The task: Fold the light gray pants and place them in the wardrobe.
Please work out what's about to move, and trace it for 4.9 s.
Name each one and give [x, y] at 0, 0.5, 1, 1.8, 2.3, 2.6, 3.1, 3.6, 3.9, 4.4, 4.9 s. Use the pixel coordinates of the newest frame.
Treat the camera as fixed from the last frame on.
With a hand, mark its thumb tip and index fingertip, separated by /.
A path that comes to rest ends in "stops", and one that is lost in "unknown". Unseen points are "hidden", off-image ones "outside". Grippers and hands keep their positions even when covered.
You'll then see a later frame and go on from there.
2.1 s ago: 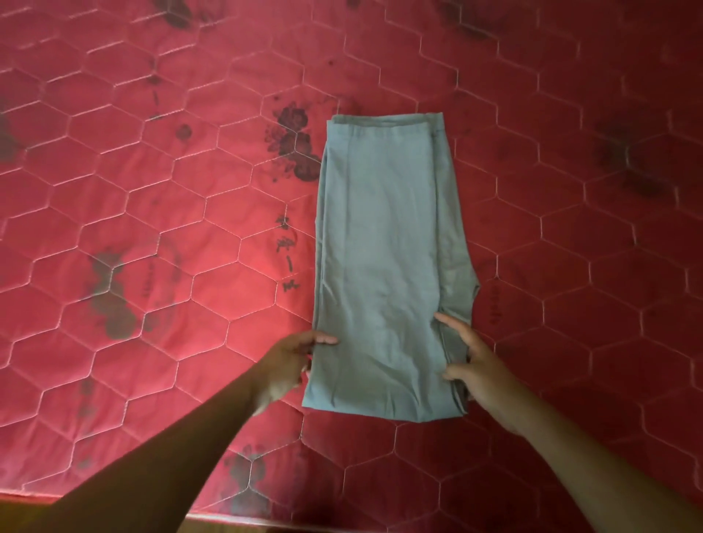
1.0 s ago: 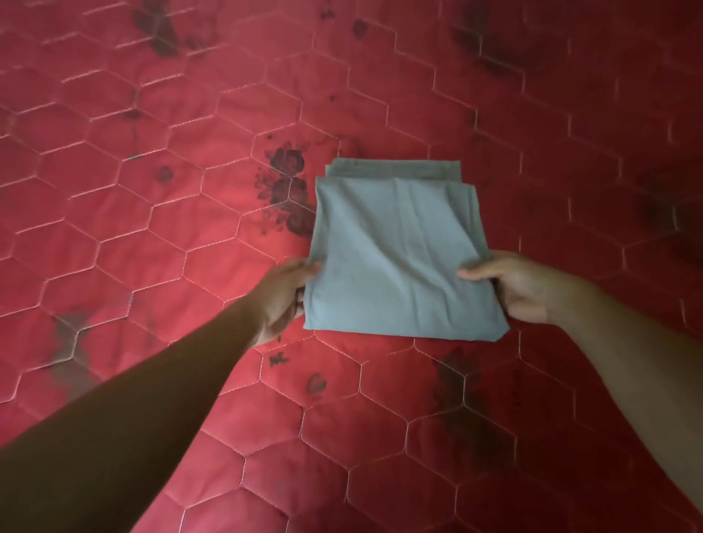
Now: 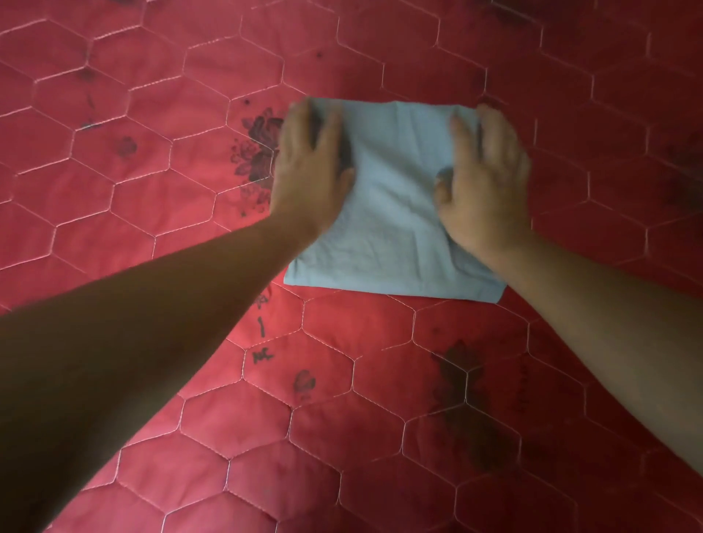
light gray pants: [397, 201] [391, 203] [383, 301] [385, 335] [387, 337] [392, 336] [380, 486] [405, 179] [384, 287] [384, 276] [381, 275]
left hand: [345, 170]/[330, 107] [368, 176]/[355, 131] [332, 326]/[311, 277] [372, 321]/[355, 268] [352, 344]/[337, 287] [348, 284]/[335, 231] [318, 425]/[330, 392] [302, 277]/[306, 239] [354, 364]/[341, 341] [364, 288]/[349, 243] [360, 252]/[345, 206]
right hand: [444, 177]/[458, 119] [410, 183]/[441, 135] [428, 341]/[449, 294] [393, 314]/[415, 262] [423, 350]/[436, 298] [405, 285]/[418, 224] [433, 434]/[425, 400] [492, 276]/[492, 231] [406, 377]/[437, 359] [379, 303]/[399, 255] [391, 245]/[421, 202]

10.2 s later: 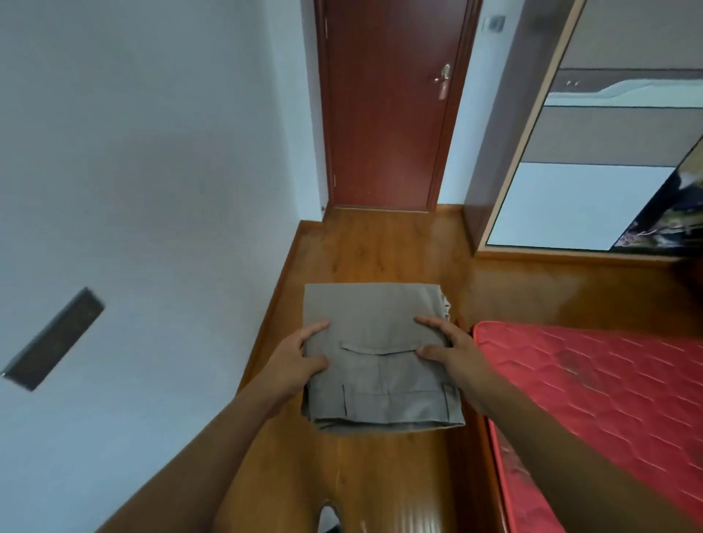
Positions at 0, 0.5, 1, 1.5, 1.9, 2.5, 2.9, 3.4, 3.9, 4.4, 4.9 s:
light gray pants: [380, 356] [428, 233] [485, 167] [525, 135] [581, 132] outside outside outside outside outside outside
left hand: [326, 360]/[328, 320] [392, 229]/[400, 208] [457, 163]/[464, 149] [504, 132]/[516, 120] [563, 126]/[579, 117] [690, 128]/outside outside outside outside outside outside
right hand: [417, 348]/[415, 318] [456, 235]/[459, 217] [508, 169]/[511, 158] [545, 142]/[553, 133] [599, 140]/[613, 133] outside outside outside outside outside outside

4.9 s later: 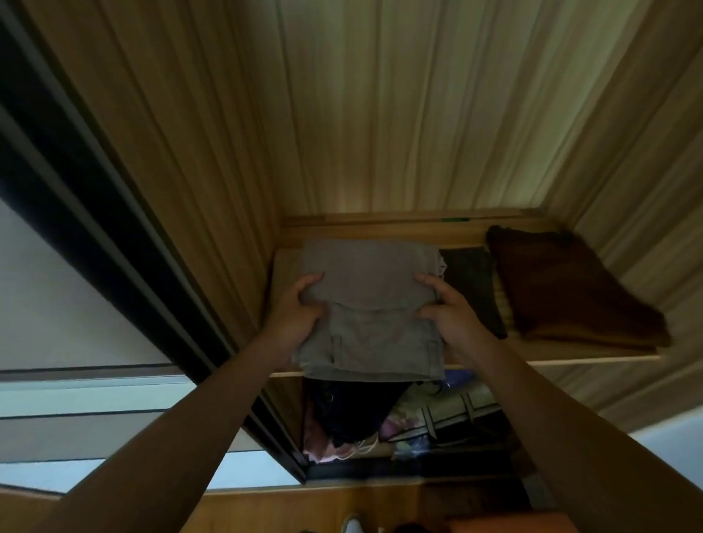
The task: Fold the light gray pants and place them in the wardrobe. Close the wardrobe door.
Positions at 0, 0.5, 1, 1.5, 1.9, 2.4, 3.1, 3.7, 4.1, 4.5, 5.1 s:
light gray pants: [371, 308] [325, 275] [331, 280] [332, 285] [322, 301] [322, 301] [322, 301] [322, 301] hidden hidden hidden
sliding wardrobe door: [77, 363] [77, 363] [77, 363] [77, 363] [77, 363] [77, 363] outside outside [97, 224] [273, 210] [451, 199]
left hand: [327, 301]/[323, 273] [288, 274]/[277, 257] [313, 282]/[293, 260] [311, 295]/[292, 277] [328, 305]/[327, 292] [301, 406]/[308, 380] [53, 419]/[79, 383] [117, 380]/[133, 370] [260, 389]/[273, 361] [427, 378]/[409, 370] [582, 384]/[577, 359]
right hand: [412, 313]/[411, 277] [353, 285]/[352, 250] [330, 286]/[342, 259] [335, 300]/[346, 270] [367, 291]/[369, 273] [339, 357]/[352, 333] [65, 302]/[152, 258] [173, 292]/[217, 242] [358, 279]/[394, 239] [556, 276]/[574, 252] [701, 244]/outside

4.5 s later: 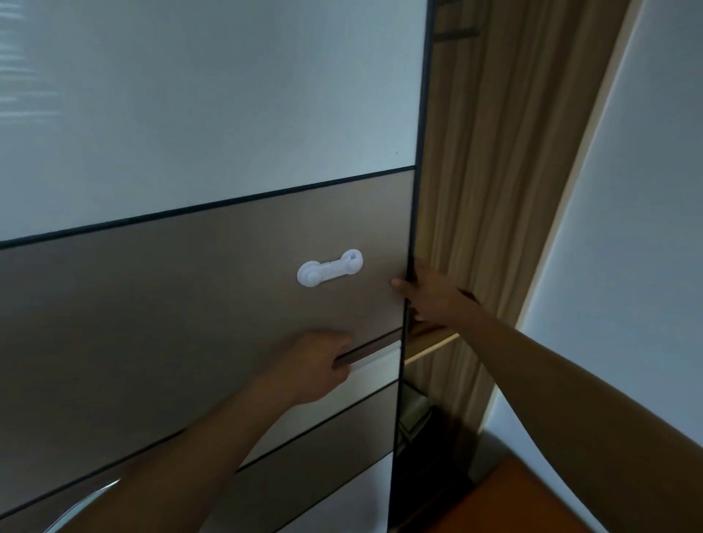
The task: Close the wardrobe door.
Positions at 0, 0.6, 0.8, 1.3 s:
sliding wardrobe door: [209, 291] [322, 254] [344, 249] [381, 242]
left hand: [347, 362]/[335, 361] [432, 335]/[426, 324] [451, 331]/[448, 313] [481, 318]/[480, 303]
right hand: [389, 276]/[396, 263] [441, 243]/[487, 209] [462, 240]/[507, 204] [490, 230]/[537, 198]

